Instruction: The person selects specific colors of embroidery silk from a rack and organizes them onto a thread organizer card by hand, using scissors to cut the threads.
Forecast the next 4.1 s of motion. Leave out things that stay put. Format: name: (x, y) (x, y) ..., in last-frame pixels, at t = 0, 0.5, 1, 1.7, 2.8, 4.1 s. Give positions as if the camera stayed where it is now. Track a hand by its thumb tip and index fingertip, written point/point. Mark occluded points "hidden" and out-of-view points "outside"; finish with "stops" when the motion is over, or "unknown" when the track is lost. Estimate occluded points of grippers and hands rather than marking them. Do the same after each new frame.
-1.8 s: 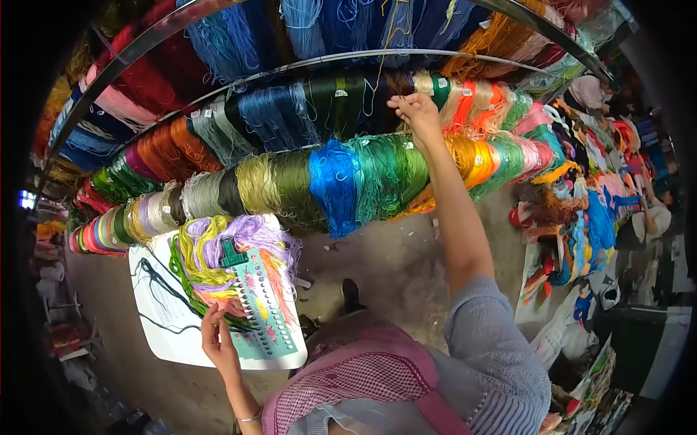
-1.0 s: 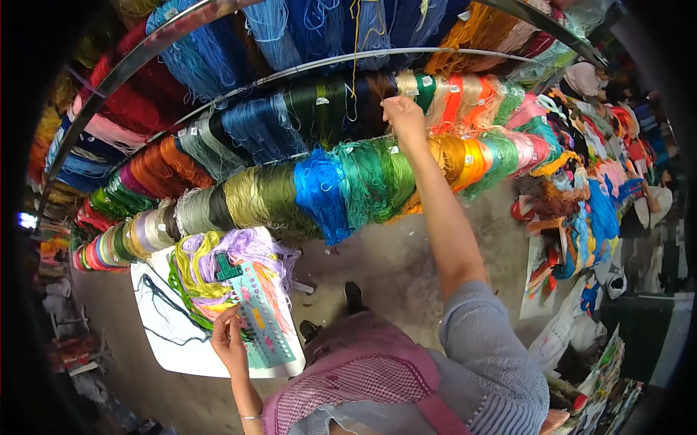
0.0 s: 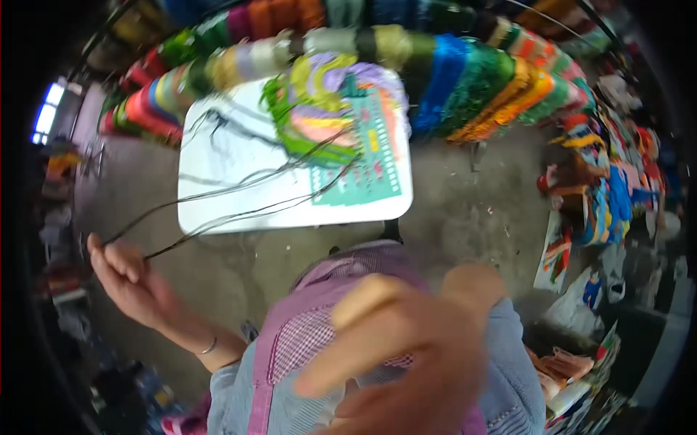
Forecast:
dark brown silk threads: (223, 207) (272, 216) (293, 207) (295, 213) (188, 234) (308, 188)
left hand: (102, 250)/(103, 224) (276, 219)/(307, 205) (284, 203)/(310, 200) (293, 204)/(311, 199) (133, 245)/(139, 241) (311, 177)/(317, 177)
right hand: outside (300, 219)/(296, 216) (311, 213)/(306, 210) (313, 209)/(309, 207) (471, 159)/(468, 150) (323, 197)/(334, 164)

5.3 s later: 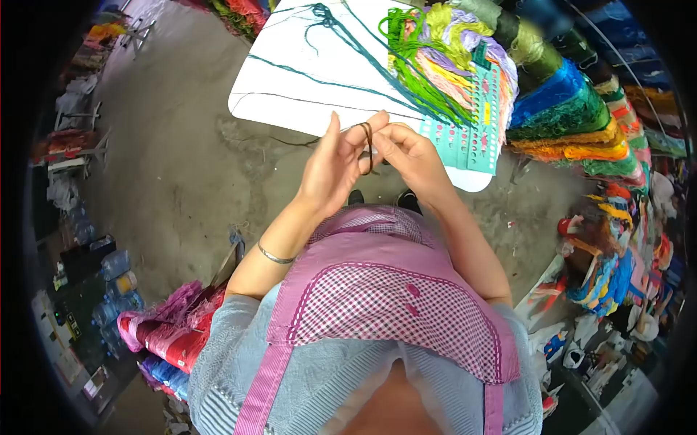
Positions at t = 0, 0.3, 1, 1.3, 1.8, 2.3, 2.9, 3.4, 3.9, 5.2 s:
dark brown silk threads: (368, 141) (391, 146) (376, 110) (382, 110) (383, 110) (383, 112) (397, 122) (386, 104) (430, 135) (400, 110)
left hand: (330, 114)/(379, 118) (391, 129)/(409, 137) (403, 112)/(410, 126) (429, 124)/(434, 130) (433, 121)/(437, 127) (439, 126)/(438, 132) (413, 92)/(412, 97) (349, 79)/(404, 93) (421, 118)/(437, 128) (451, 125)/(455, 133)
right hand: (379, 142)/(371, 138) (403, 149)/(398, 150) (475, 144)/(474, 143) (468, 136)/(470, 134) (455, 132)/(454, 133) (441, 137)/(451, 129) (436, 140)/(462, 124) (421, 119)/(414, 117) (450, 145)/(444, 143) (462, 142)/(464, 139)

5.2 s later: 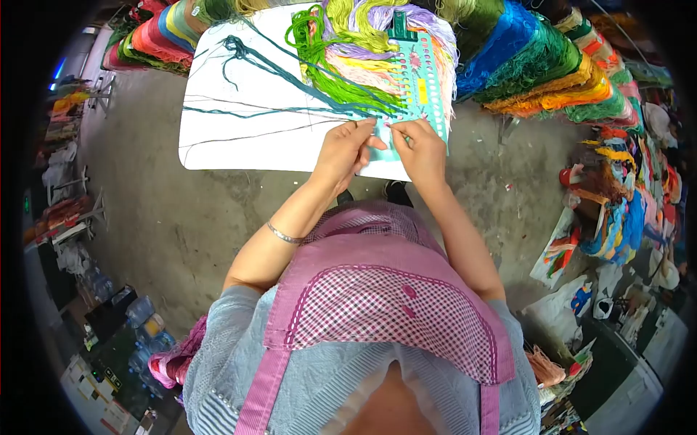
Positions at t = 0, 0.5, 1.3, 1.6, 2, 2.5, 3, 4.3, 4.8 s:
dark brown silk threads: (316, 124) (300, 126) (248, 132) (252, 135) (269, 135) (269, 127) (315, 123) (257, 126) (247, 127)
teal thread organizer card: (419, 89) (412, 78) (412, 77) (408, 79) (412, 91) (412, 91) (420, 85) (414, 80) (419, 92)
left hand: (372, 122)/(381, 128) (379, 127)/(381, 128) (299, 90)/(305, 99) (185, 143)/(201, 130) (311, 139)/(336, 135) (278, 124)/(275, 142) (388, 125)/(397, 125) (325, 83)/(325, 96) (281, 114)/(297, 102)
right hand: (395, 134)/(397, 130) (390, 139)/(395, 127) (382, 141)/(400, 118) (370, 141)/(375, 125) (331, 150)/(328, 151) (495, 151)/(492, 154) (412, 128)/(414, 126) (401, 138)/(415, 120) (315, 144)/(312, 131)

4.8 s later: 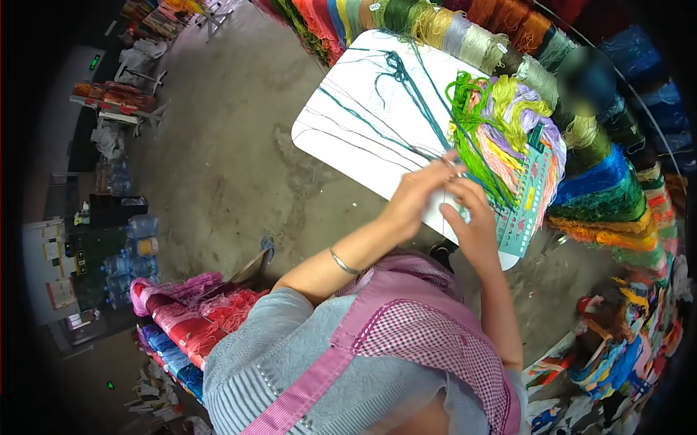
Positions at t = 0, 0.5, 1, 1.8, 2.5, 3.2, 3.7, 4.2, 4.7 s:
dark brown silk threads: (403, 156) (400, 153) (438, 174) (421, 168) (415, 167) (426, 168) (405, 156) (410, 159) (440, 163)
left hand: (443, 166)/(454, 163) (357, 118)/(354, 110) (467, 174)/(474, 175) (512, 221)/(510, 225) (497, 203)/(491, 206) (345, 100)/(349, 87) (365, 107)/(371, 98) (371, 123)/(373, 115) (381, 137)/(379, 118)
right hand: (453, 206)/(454, 193) (519, 282)/(519, 286) (572, 279)/(572, 277) (510, 231)/(517, 224) (505, 234)/(518, 219) (497, 239)/(507, 228) (459, 241)/(463, 220) (464, 241)/(467, 221) (527, 267)/(531, 257)

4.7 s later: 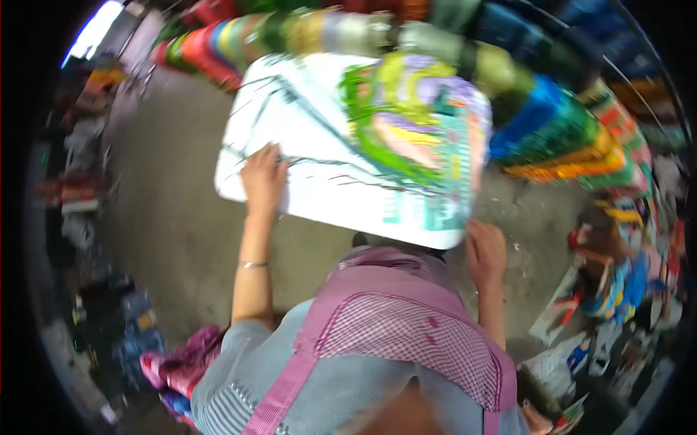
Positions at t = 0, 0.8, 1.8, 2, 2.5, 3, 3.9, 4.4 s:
left hand: (286, 163)/(279, 147) (539, 156)/(542, 150) (635, 163)/(632, 161) stops
right hand: (473, 237)/(472, 227) (616, 205)/(615, 204) (633, 188)/(630, 188) (625, 213)/(621, 214) (590, 310)/(588, 304) (629, 183)/(630, 186) (629, 183)/(627, 182) (632, 189)/(630, 188)

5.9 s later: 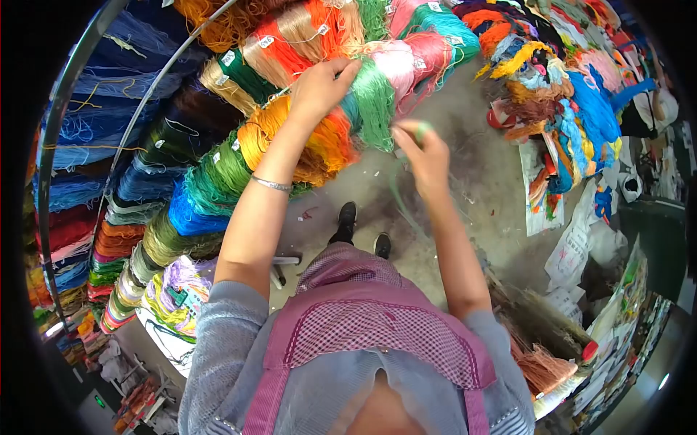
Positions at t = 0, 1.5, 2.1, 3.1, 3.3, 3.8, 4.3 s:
light green silk threads: (405, 174) (438, 168) (470, 182) (415, 134) (455, 176) (541, 321) (495, 304)
left hand: (358, 65)/(353, 69) (360, 66)/(351, 67) (359, 66)/(350, 67) (358, 63)/(352, 69) (356, 64)/(348, 68) (426, 104)/(430, 84) (475, 304)/(461, 313)
right hand: (400, 136)/(405, 131) (485, 198)/(484, 199) (438, 149)/(437, 140) (432, 135)/(430, 135) (509, 210)/(509, 210) (511, 281)/(513, 277) (509, 311)/(502, 308)

